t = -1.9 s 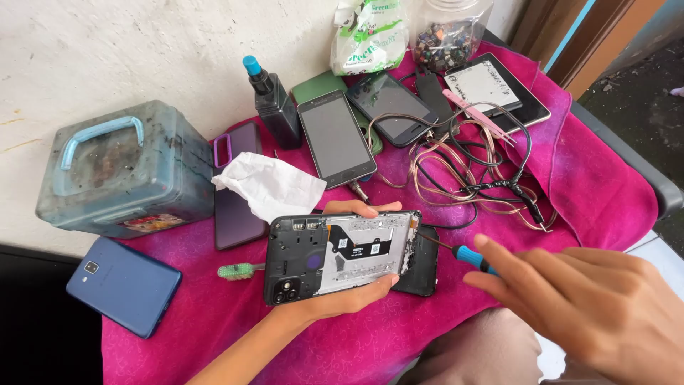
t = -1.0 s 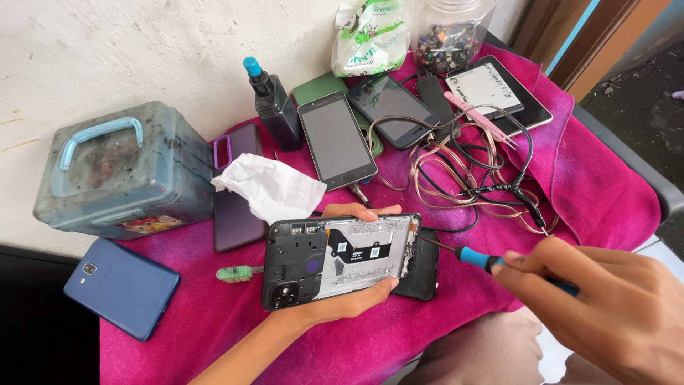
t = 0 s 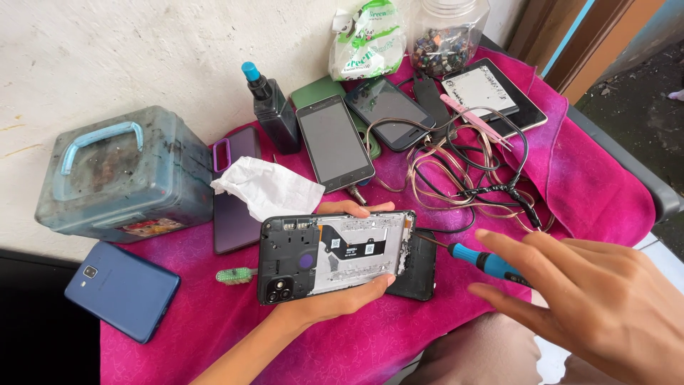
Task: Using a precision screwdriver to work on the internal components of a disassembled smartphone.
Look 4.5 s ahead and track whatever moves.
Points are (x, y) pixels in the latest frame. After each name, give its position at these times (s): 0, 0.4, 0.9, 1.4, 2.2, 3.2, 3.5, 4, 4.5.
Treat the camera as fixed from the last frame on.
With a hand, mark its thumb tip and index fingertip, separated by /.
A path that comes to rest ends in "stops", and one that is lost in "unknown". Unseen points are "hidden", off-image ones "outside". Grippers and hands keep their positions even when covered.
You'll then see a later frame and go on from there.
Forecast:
disassembled black smartphone: (336, 256) (335, 256) (335, 258) (338, 259) (338, 259) (320, 226) (319, 226) (319, 229) (321, 234)
blue precision screwdriver: (489, 263) (485, 263) (484, 265) (480, 265) (473, 263) (491, 246) (484, 238) (486, 225) (476, 198)
left hand: (394, 274)/(368, 216) (393, 275)/(367, 216) (393, 275)/(365, 217) (394, 279)/(370, 218) (393, 277)/(371, 219) (367, 252)/(342, 197) (367, 250)/(340, 197) (372, 256)/(339, 200) (375, 281)/(339, 207)
right hand: (475, 294)/(476, 237) (480, 283)/(507, 259) (481, 289)/(491, 250) (504, 295)/(496, 276) (497, 290)/(487, 274) (482, 268)/(460, 254) (433, 268)/(466, 226) (447, 253)/(446, 236) (447, 235)/(448, 201)

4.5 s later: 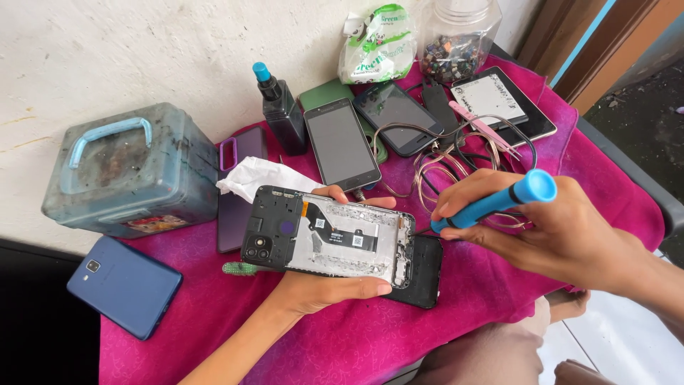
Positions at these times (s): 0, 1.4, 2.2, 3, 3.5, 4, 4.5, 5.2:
disassembled black smartphone: (328, 236) (341, 254) (344, 256) (346, 258) stops
blue precision screwdriver: (486, 206) (483, 233) (515, 236) (499, 212) (505, 215) (502, 203) (507, 221) (503, 121)
left hand: (381, 286)/(347, 210) (403, 296)/(361, 224) (405, 299)/(366, 224) (409, 308)/(371, 227) (408, 304)/(370, 227) (407, 304)/(369, 227) (408, 305)/(368, 226) (400, 285)/(374, 227)
right hand: (454, 242)/(457, 208) (451, 253)/(457, 227) (448, 273)/(464, 260) (453, 260)/(451, 237) (449, 262)/(453, 237) (451, 252)/(455, 225) (458, 264)/(448, 247) (459, 174)/(456, 149)

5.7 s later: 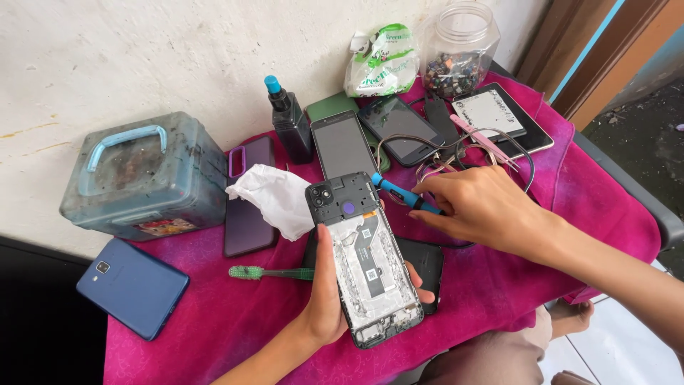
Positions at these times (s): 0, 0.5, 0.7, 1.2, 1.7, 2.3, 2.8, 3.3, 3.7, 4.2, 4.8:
disassembled black smartphone: (364, 260) (362, 254) (365, 251) (367, 251) (370, 255) (371, 256) (373, 256) (360, 251) (356, 252) (353, 250) (363, 257)
white phone battery: (488, 115) (488, 115) (488, 115) (494, 107) (500, 107) (545, 56) (436, 235) (380, 281) (361, 276) (361, 266) (369, 277)
left hand: (320, 227)/(403, 253) (307, 224)/(402, 249) (314, 222)/(401, 239) (318, 223)/(405, 236) (319, 222)/(406, 237) (321, 223)/(406, 233) (321, 222)/(408, 227) (313, 228)/(393, 221) (305, 221)/(398, 231) (306, 221)/(377, 210) (317, 219)/(395, 245)
right hand: (416, 215)/(419, 195) (485, 96)/(492, 93) (485, 123)/(509, 104) (475, 130)/(506, 64) (481, 124)/(491, 88) (505, 74)/(496, 47) (449, 234)/(479, 218) (418, 327)/(455, 328) (408, 320)/(421, 307) (401, 309)/(401, 288) (410, 224)/(426, 206)

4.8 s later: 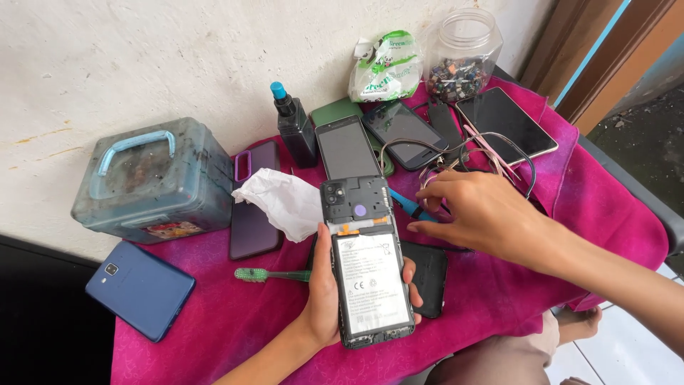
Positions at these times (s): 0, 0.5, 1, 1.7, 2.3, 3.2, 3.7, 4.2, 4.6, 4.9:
disassembled black smartphone: (367, 261) (374, 267) (375, 267) (374, 267) (373, 270) (376, 270) (376, 271) (376, 272) stops
blue precision screwdriver: (411, 209) (462, 127) (507, 168) (487, 182) (484, 185) (484, 174) (475, 187) (486, 196) (476, 196) (453, 203)
white phone battery: (372, 281) (377, 292) (379, 293) (377, 292) (376, 295) (379, 295) (380, 296) (381, 298) stops
left hand: (321, 224)/(399, 249) (331, 233)/(411, 263) (334, 236)/(410, 283) (334, 233)/(407, 271) (346, 235)/(404, 271) (381, 272)/(410, 295) (381, 271)/(409, 290) (380, 272)/(409, 289) (380, 275)/(407, 285) (380, 279)/(408, 294)
right hand: (413, 228)/(430, 210) (455, 147)/(463, 135) (461, 184)/(494, 159) (441, 196)/(465, 177) (446, 208)/(444, 184) (469, 197)/(479, 167) (488, 174)/(492, 164) (469, 233)/(478, 147) (479, 213)/(451, 185) (485, 224)/(458, 215)

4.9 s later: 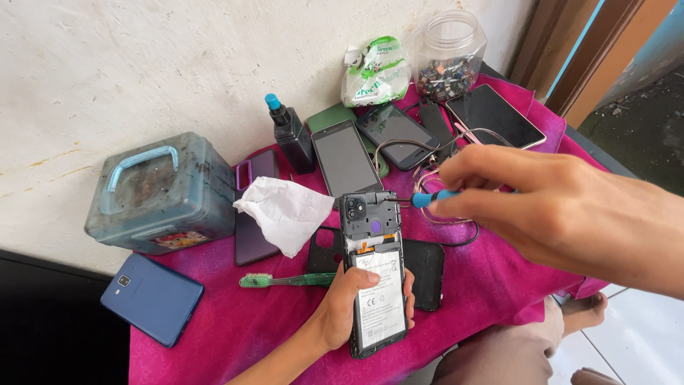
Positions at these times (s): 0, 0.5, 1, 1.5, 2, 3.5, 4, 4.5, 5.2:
blue precision screwdriver: (440, 198) (443, 202) (470, 197) (470, 205) (460, 212) (459, 210) (459, 206) (461, 207) (464, 199)
right hand: (470, 216)/(445, 209) (461, 222)/(447, 193) (441, 228)/(451, 139) (430, 247)/(437, 142) (463, 217)/(452, 202) (449, 228)/(422, 174) (447, 222)/(422, 173) (444, 225)/(417, 161) (440, 225)/(438, 164)

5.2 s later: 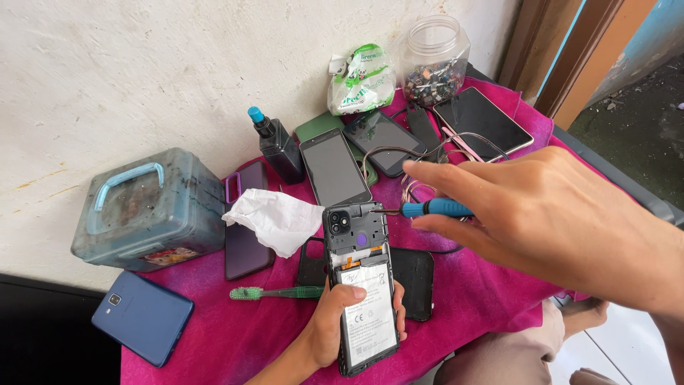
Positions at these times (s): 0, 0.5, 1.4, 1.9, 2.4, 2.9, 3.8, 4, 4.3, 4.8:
blue precision screwdriver: (445, 207) (438, 210) (436, 209) (432, 175) (401, 204) (388, 199) (381, 201) (400, 197) (394, 192) (380, 202)
right hand: (421, 234)/(417, 172) (420, 243)/(420, 195) (430, 218)/(427, 199) (420, 183)/(409, 176) (380, 223)/(386, 208) (376, 217)/(373, 206) (403, 202)/(374, 195) (384, 228)/(381, 209) (377, 223)/(377, 208) (394, 208)/(380, 198)

